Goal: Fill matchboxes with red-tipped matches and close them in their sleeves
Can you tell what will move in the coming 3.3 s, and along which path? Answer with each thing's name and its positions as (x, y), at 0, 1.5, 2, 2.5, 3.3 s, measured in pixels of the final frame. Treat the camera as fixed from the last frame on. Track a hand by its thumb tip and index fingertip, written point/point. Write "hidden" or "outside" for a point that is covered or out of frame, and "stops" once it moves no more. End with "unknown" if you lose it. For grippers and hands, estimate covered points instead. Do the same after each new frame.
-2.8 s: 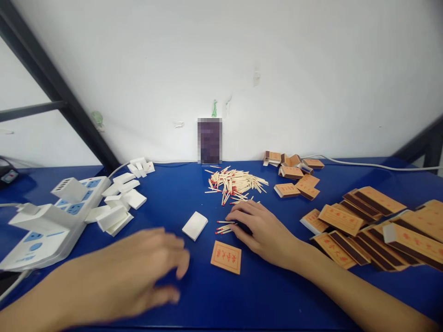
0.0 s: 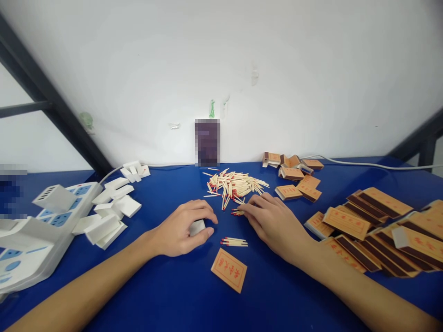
orange matchbox sleeve: (229, 270) (229, 272) (237, 290) (239, 287) (239, 287)
small bunch of red-tipped matches: (234, 242) (234, 242) (240, 250) (234, 250) (234, 250)
left hand: (213, 231)/(218, 227) (220, 276)/(222, 253) (239, 317)/(228, 275) (215, 247)/(213, 232) (214, 237)/(218, 225)
right hand: (247, 212)/(240, 212) (254, 220)/(247, 221) (242, 257)/(236, 240) (240, 208)/(245, 211) (235, 222)/(226, 223)

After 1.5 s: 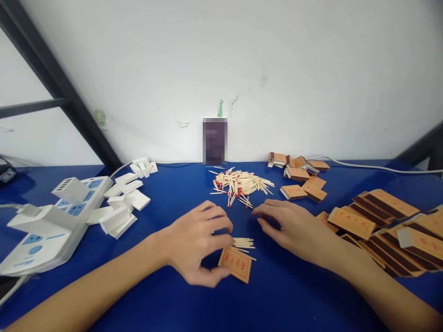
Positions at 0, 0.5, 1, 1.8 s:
orange matchbox sleeve: (235, 264) (243, 281) (244, 277) (244, 277)
left hand: (227, 266)/(228, 246) (244, 304)/(234, 267) (222, 240)/(219, 227) (220, 231)/(224, 220)
right hand: (259, 217)/(252, 218) (247, 251)/(241, 235) (246, 205)/(251, 208) (241, 218)/(231, 219)

